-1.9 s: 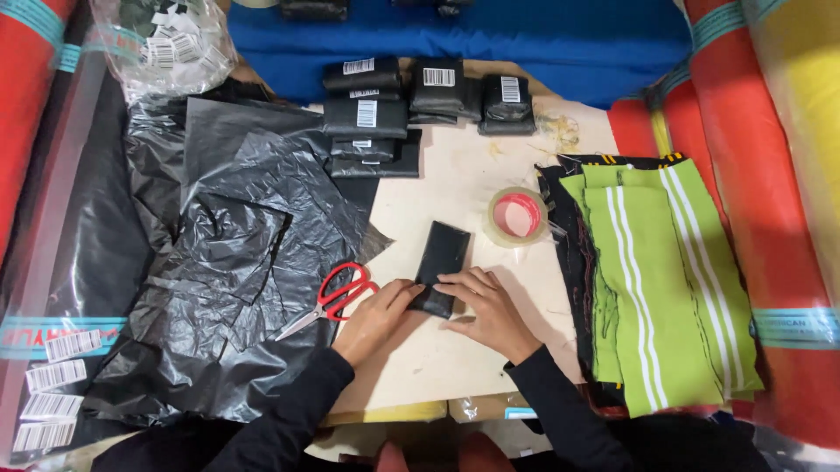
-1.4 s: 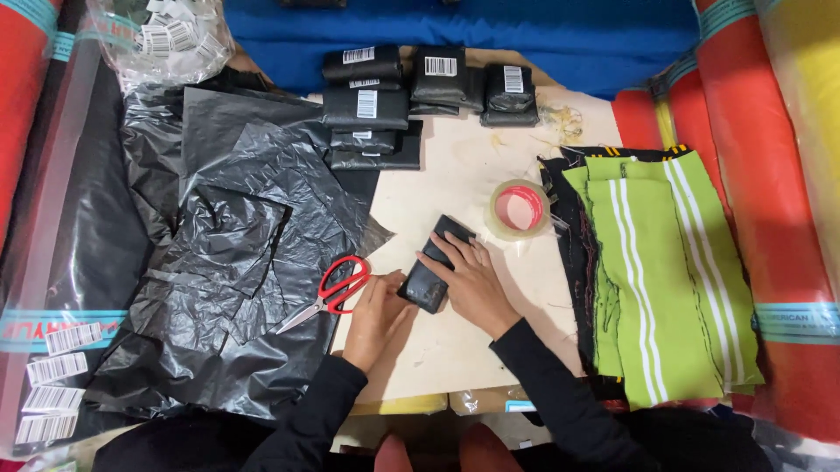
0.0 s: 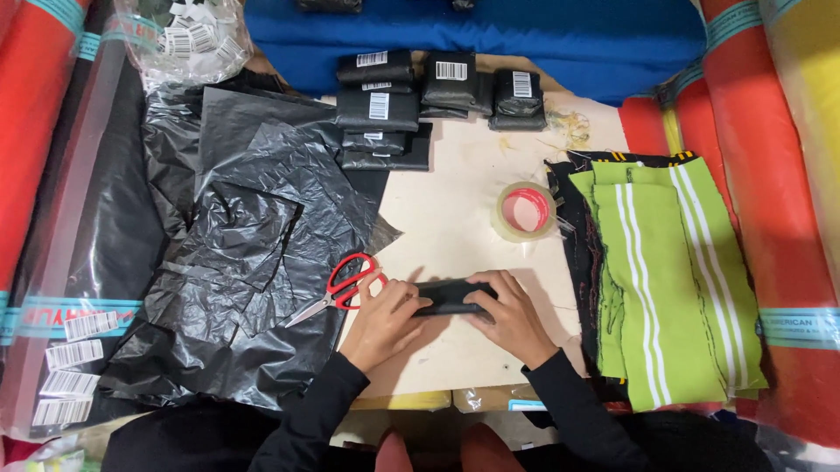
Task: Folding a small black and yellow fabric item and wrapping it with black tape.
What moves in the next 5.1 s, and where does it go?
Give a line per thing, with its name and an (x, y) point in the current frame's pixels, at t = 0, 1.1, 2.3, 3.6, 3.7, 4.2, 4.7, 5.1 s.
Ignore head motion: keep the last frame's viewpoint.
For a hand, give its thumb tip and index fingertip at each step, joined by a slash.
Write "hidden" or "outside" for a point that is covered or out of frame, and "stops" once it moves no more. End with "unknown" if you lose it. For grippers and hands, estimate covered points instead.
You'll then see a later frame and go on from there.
black plastic-wrapped package: (453, 296) (456, 303) (441, 279) stops
white barcode label: (91, 324) (91, 324) (80, 330) (363, 268) (395, 283) (432, 291) (446, 274) (448, 276)
left hand: (429, 324)/(422, 307) (439, 329)/(424, 269) (101, 325)/(109, 312) (355, 276)/(383, 291) (372, 279)/(404, 295) (403, 277)/(426, 299) (425, 290)/(448, 302) (364, 283)/(382, 278)
right hand: (467, 314)/(467, 302) (470, 324)/(490, 270) (484, 307)/(493, 275) (457, 285)/(455, 273) (456, 278)/(449, 267) (444, 279)/(444, 255) (454, 265)/(453, 266) (463, 270)/(458, 268)

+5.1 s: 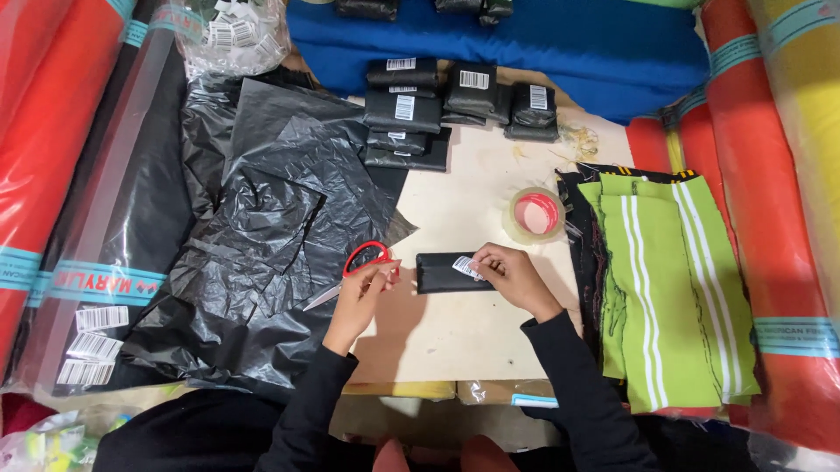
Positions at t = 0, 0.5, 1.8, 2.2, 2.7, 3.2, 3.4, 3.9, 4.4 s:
white barcode label: (467, 267) (457, 273) (448, 259) (474, 249) (454, 258) stops
left hand: (383, 274)/(400, 272) (433, 298)/(423, 265) (448, 278)/(452, 275) (464, 297)/(437, 255) (460, 313)/(425, 234) stops
right hand: (477, 269)/(473, 266) (468, 269)/(470, 273) (459, 278)/(460, 275) (486, 254)/(481, 257) (472, 256)/(468, 258) (469, 252)/(468, 253) stops

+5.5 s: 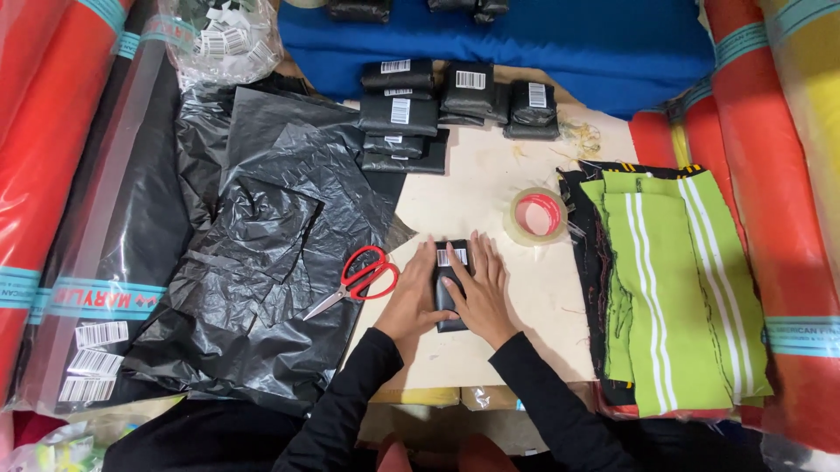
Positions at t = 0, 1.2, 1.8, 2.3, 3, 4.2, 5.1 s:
black plastic-wrapped package: (454, 285) (465, 289) (470, 202) (402, 101) stops
white barcode label: (451, 257) (472, 264) (449, 177) (373, 91) stops
left hand: (459, 317)/(429, 238) (447, 292)/(435, 261) (427, 248)/(444, 252) (449, 259)/(452, 261) (450, 258)/(453, 263) (469, 283)/(465, 242) (500, 304)/(502, 292)
right hand: (444, 279)/(445, 248) (450, 299)/(490, 268) (493, 238)/(508, 239) (433, 111)/(455, 97) (423, 174)/(426, 175) (642, 294)/(661, 283) (651, 299)/(658, 287)

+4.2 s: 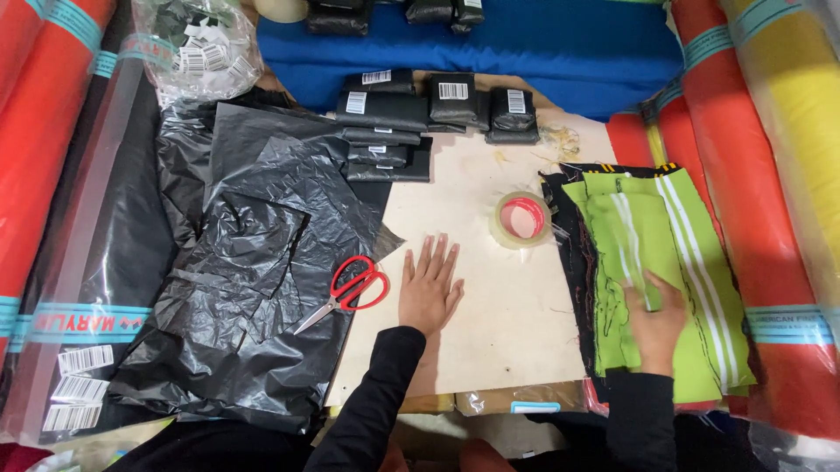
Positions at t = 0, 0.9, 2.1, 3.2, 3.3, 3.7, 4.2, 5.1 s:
black fabric strip with yellow stripes: hidden (602, 299) (620, 277) (504, 351) (473, 342) (423, 279) (443, 280) (427, 294)
green fabric pieces with white stripes: (656, 282) (659, 279) (678, 257) (663, 283) stops
left hand: (459, 283)/(453, 243) (489, 302)/(491, 290) (606, 292)/(612, 299) (424, 422)/(448, 413) (410, 385)/(432, 339) (321, 271)/(316, 253) (357, 308)/(354, 278) (309, 310)/(306, 303)
right hand: (624, 287)/(642, 276) (633, 292)/(639, 280) (672, 272)/(696, 278) (549, 343)/(523, 316) (545, 349)/(525, 310) (547, 332)/(545, 300) (516, 276)/(507, 273) (560, 355)/(588, 332)

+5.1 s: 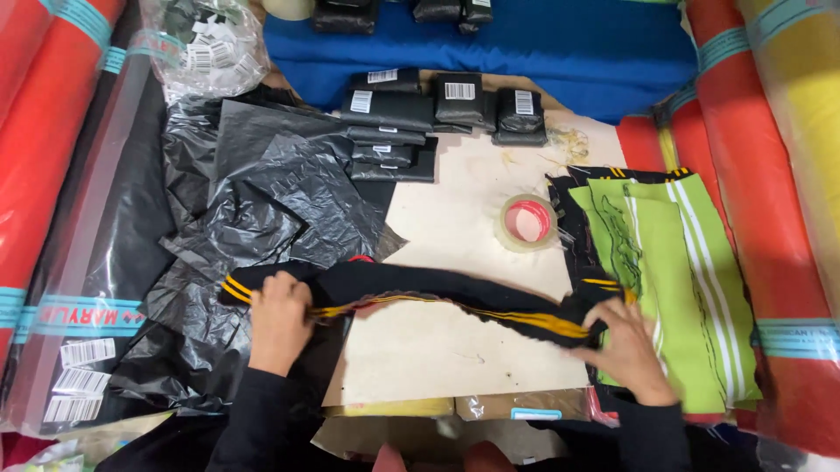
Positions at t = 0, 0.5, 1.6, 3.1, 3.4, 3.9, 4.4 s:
black fabric strip with yellow stripes: (427, 295) (435, 316) (409, 295) (441, 296) (441, 306) stops
left hand: (307, 310)/(304, 303) (419, 340)/(422, 303) (314, 294)/(314, 275) (320, 264)/(320, 268) (323, 290)/(324, 292) (328, 259)/(324, 267) (192, 256)/(190, 259)
right hand: (560, 360)/(590, 336) (635, 296)/(645, 296) (502, 309)/(519, 306) (556, 305)/(562, 307) stops

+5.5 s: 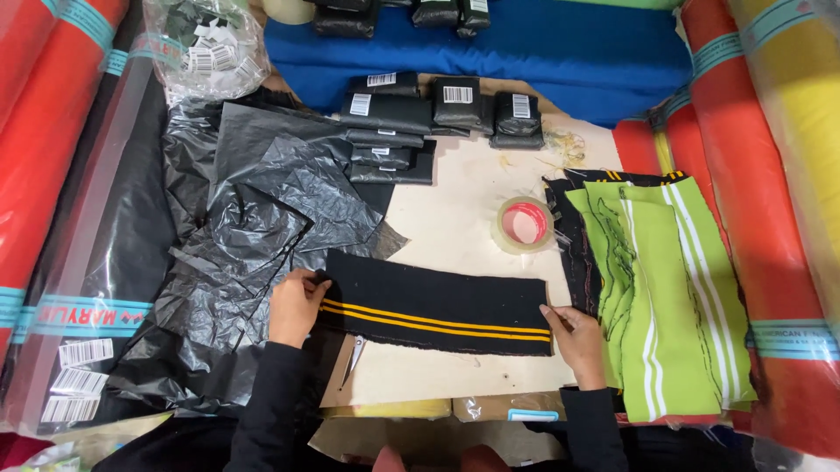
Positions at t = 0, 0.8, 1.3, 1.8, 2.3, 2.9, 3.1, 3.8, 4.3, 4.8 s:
black fabric strip with yellow stripes: (436, 305) (477, 311) (479, 312) (480, 310) (480, 312) (480, 311) (480, 310) (533, 303) (477, 305) (472, 307)
red-handled scissors: (356, 350) (356, 350) (356, 350) (356, 350) (356, 350) (356, 350) (356, 350) (376, 305) (358, 326) (358, 326)
left hand: (326, 285)/(314, 281) (377, 308)/(374, 296) (434, 351)/(438, 326) (433, 354)/(438, 340) (439, 354)/(433, 347) (440, 330)/(427, 277) (442, 326)/(416, 271) (396, 290)/(366, 259) (429, 291)/(432, 311) (428, 300)/(417, 293)
right hand: (545, 307)/(547, 312) (583, 312)/(600, 299) (507, 360)/(513, 337) (513, 361)/(521, 360) (518, 369)/(523, 365) (516, 316)/(545, 279) (530, 303)/(561, 280) (649, 305)/(662, 304) (464, 322)/(467, 305) (490, 314)/(490, 301)

